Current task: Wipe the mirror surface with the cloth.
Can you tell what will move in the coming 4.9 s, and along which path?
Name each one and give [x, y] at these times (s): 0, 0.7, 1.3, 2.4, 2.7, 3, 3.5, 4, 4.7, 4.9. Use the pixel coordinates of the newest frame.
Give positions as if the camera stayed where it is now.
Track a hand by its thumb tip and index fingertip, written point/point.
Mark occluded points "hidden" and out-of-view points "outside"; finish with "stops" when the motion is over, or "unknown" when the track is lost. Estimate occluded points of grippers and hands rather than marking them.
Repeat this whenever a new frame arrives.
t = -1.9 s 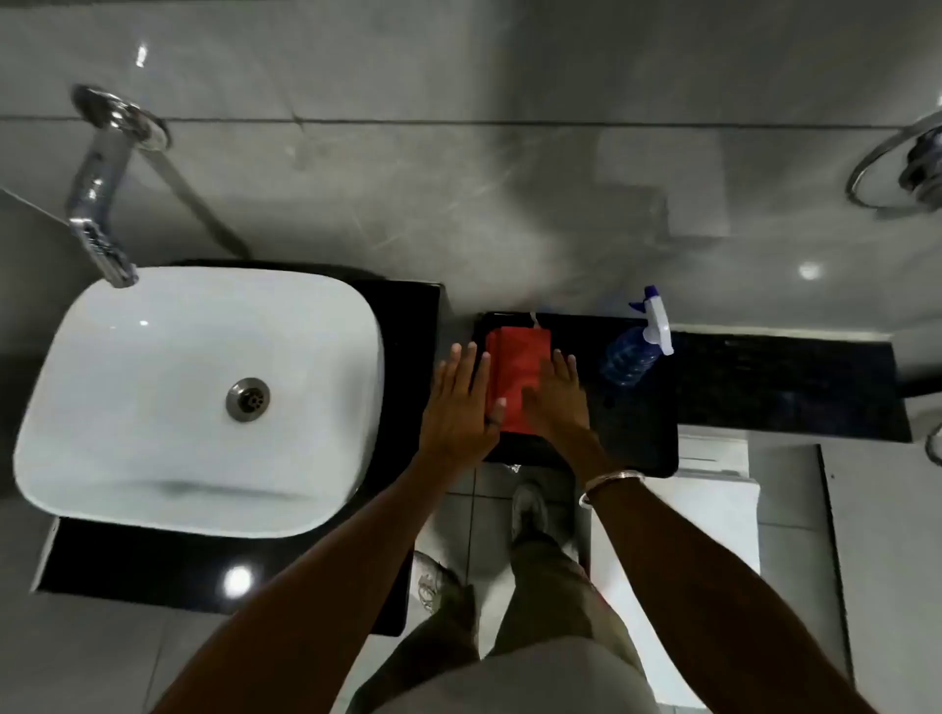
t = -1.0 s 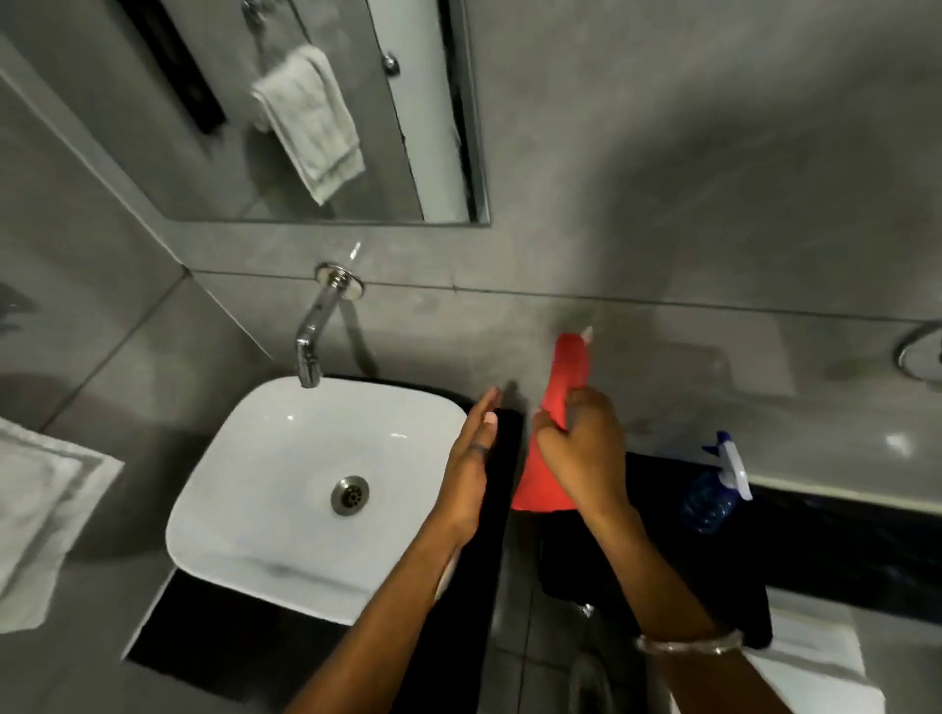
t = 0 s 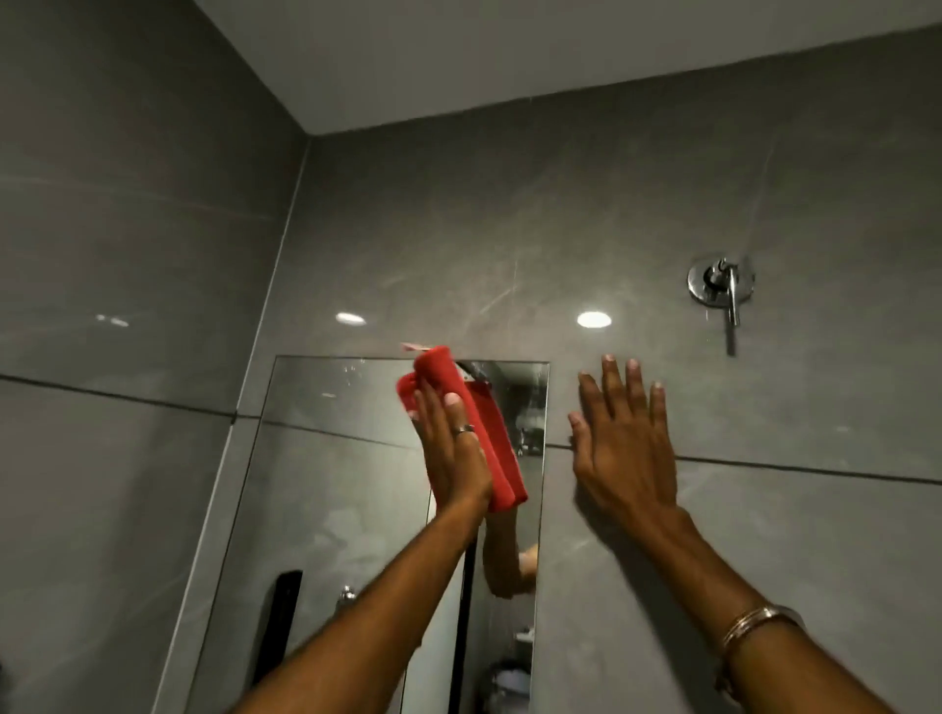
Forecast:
red cloth: [465, 427] [484, 419] [507, 488] [493, 619] outside outside [493, 690] [510, 418] [395, 411] [353, 409]
left hand: [447, 395]/[422, 381] [515, 394]/[491, 350] [551, 470]/[529, 418] [544, 607]/[520, 547] outside/[516, 693] outside [545, 681]/[524, 605] [556, 404]/[535, 347] [431, 388]/[407, 343] [386, 385]/[362, 342]
right hand: [576, 416]/[591, 370] [578, 428]/[597, 376] [576, 439]/[596, 388] [560, 605]/[578, 545] [560, 705]/[569, 640] outside/[564, 681] [558, 580]/[566, 516] [556, 399]/[567, 352] [452, 331]/[439, 298] [411, 333]/[399, 303]

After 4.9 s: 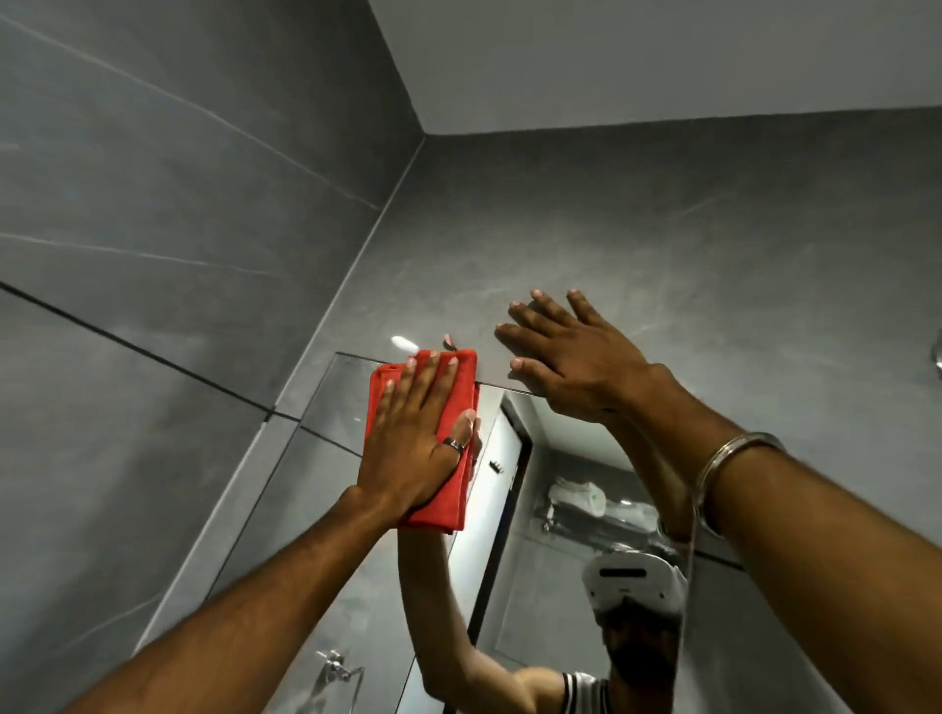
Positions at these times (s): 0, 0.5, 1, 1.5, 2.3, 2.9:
red cloth: [422, 437] [349, 410] [335, 423] [244, 616] outside outside
left hand: [465, 415]/[445, 356] [380, 387]/[369, 338] [369, 403]/[355, 350] [282, 599]/[272, 527] outside outside
right hand: [513, 355]/[499, 318] [441, 353]/[433, 315] [431, 346]/[431, 309] [310, 593]/[322, 512] outside outside

